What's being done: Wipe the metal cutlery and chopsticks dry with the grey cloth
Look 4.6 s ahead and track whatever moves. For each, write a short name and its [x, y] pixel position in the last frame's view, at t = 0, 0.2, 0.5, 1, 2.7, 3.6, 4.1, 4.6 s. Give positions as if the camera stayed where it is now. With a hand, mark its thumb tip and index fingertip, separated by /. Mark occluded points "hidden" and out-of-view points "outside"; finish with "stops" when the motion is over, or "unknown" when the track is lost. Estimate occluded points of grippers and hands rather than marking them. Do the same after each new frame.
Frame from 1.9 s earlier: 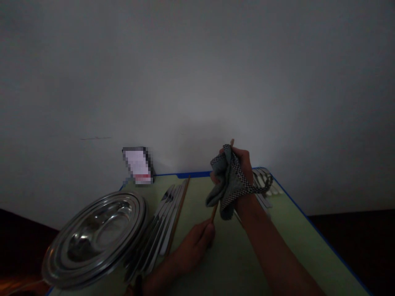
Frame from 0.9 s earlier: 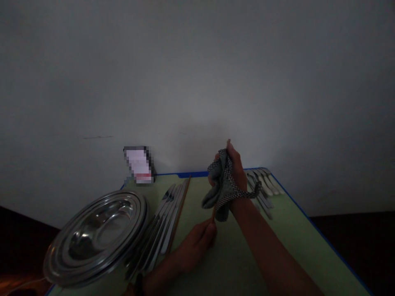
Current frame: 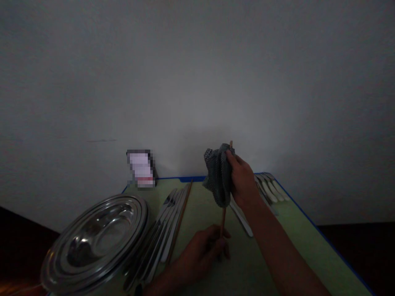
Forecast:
grey cloth: [219, 174] [212, 183] [202, 194] [249, 163] [231, 171] [241, 168] [226, 191] [244, 211]
wooden chopstick: [226, 197] [219, 190] [210, 187] [236, 196] [229, 191] [230, 186] [216, 163] [215, 183]
left hand: [227, 238]/[230, 239] [224, 234]/[224, 234] [217, 225]/[221, 234] [224, 238]/[229, 246] [224, 238]/[225, 245] [213, 224]/[216, 237] [181, 164]/[184, 166] [171, 169]/[170, 167]
right hand: [229, 150]/[221, 153] [215, 158]/[208, 163] [200, 164]/[193, 172] [262, 139]/[241, 145] [243, 143]/[231, 155] [252, 145]/[238, 154] [215, 160]/[207, 173] [221, 189]/[220, 195]

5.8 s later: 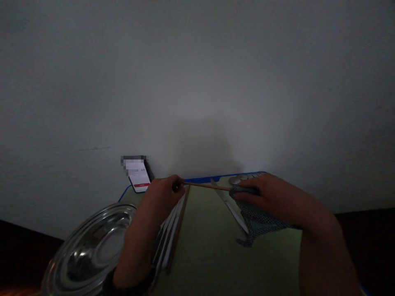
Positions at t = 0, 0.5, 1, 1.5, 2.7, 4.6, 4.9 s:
grey cloth: [258, 220] [245, 226] [256, 218] [273, 221] [248, 169] [206, 225] [206, 225]
wooden chopstick: [227, 189] [260, 200] [222, 192] [213, 190] [229, 188] [208, 179] [234, 187]
left hand: [182, 187]/[185, 185] [205, 201]/[207, 204] [177, 192]/[177, 194] [162, 190]/[162, 194] [218, 214]/[219, 211] [187, 205]/[188, 214] [222, 224]/[215, 243]
right hand: [235, 196]/[233, 198] [221, 205]/[222, 207] [228, 198]/[226, 201] [249, 196]/[246, 199] [257, 145]/[245, 159] [217, 198]/[211, 191] [232, 191]/[228, 197]

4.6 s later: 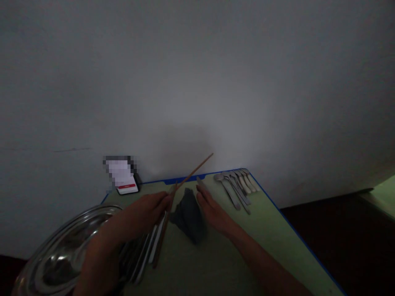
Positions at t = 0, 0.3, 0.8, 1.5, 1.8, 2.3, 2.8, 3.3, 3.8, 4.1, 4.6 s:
grey cloth: [188, 215] [188, 215] [202, 202] [182, 212] [181, 211] [181, 211] [181, 211] [181, 211] [181, 211] [181, 211] [192, 220]
wooden chopstick: [190, 175] [213, 182] [230, 211] [228, 205] stops
steel table knife: [201, 184] [201, 184] [201, 184] [214, 199] [214, 199] [214, 201] [214, 204] stops
left hand: [171, 199]/[172, 208] [202, 214]/[197, 232] [214, 208]/[215, 194] [216, 212]/[216, 195] [219, 211]/[218, 199] stops
right hand: [199, 192]/[195, 187] [211, 185]/[208, 191] [221, 201]/[222, 202] [226, 194]/[227, 197] [226, 192]/[229, 197] [229, 190]/[233, 189] [229, 188]/[232, 191] [230, 188]/[233, 191] [229, 188]/[234, 190] [222, 193]/[226, 194] [217, 192]/[221, 192]

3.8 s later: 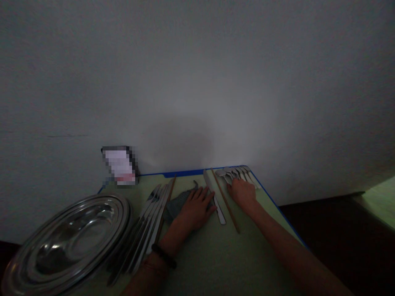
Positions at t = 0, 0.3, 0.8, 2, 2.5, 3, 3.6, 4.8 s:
grey cloth: [180, 205] [180, 205] [190, 214] [211, 171] [202, 159] [239, 166] [210, 183] [244, 172]
wooden chopstick: [164, 214] [164, 214] hidden [171, 223] [183, 183] [214, 190] [202, 201] [206, 196]
right hand: [230, 184]/[234, 186] [222, 188]/[226, 190] [218, 188]/[221, 188] [218, 177]/[214, 173] [219, 162]/[200, 165] [231, 163]/[222, 170] [199, 179]/[205, 188] [247, 151]/[246, 168]

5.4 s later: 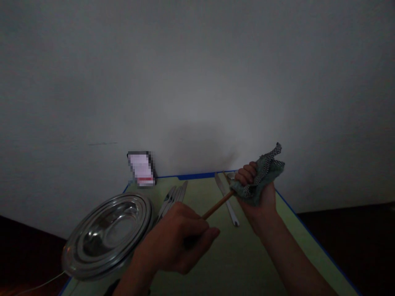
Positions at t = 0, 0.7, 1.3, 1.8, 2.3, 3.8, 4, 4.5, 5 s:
grey cloth: [260, 177] [265, 170] [226, 188] [246, 180] [212, 177] [226, 172] [233, 172] [234, 173] [230, 173]
wooden chopstick: [226, 198] [228, 186] [225, 188] [230, 195] [198, 194] [199, 182] [205, 182] [209, 186] [205, 189]
left hand: [214, 231]/[195, 255] [211, 226]/[195, 249] [223, 229]/[212, 246] [208, 251]/[210, 255] [187, 219]/[183, 220] [167, 207]/[168, 215] [174, 207]/[175, 215] [164, 165]/[154, 157] [160, 162]/[155, 159]
right hand: [258, 162]/[261, 171] [274, 154]/[265, 147] [229, 170]/[226, 177] [244, 161]/[243, 164] [211, 160]/[213, 171] [228, 155]/[228, 160] [235, 154]/[234, 158] [235, 156]/[235, 160] [233, 154]/[229, 157]

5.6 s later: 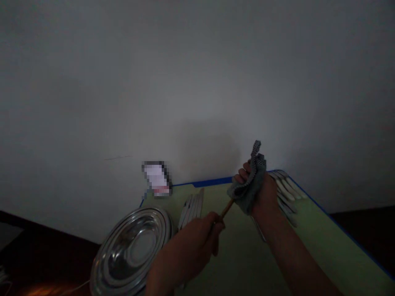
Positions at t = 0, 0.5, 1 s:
grey cloth: [249, 183] [249, 182] [218, 191]
wooden chopstick: [233, 201] [230, 191] [222, 185]
left hand: [220, 220]/[223, 231] [206, 214]/[212, 218] [206, 210]/[215, 211]
right hand: [258, 156]/[254, 168] [262, 157]/[258, 168] [238, 169]/[226, 172]

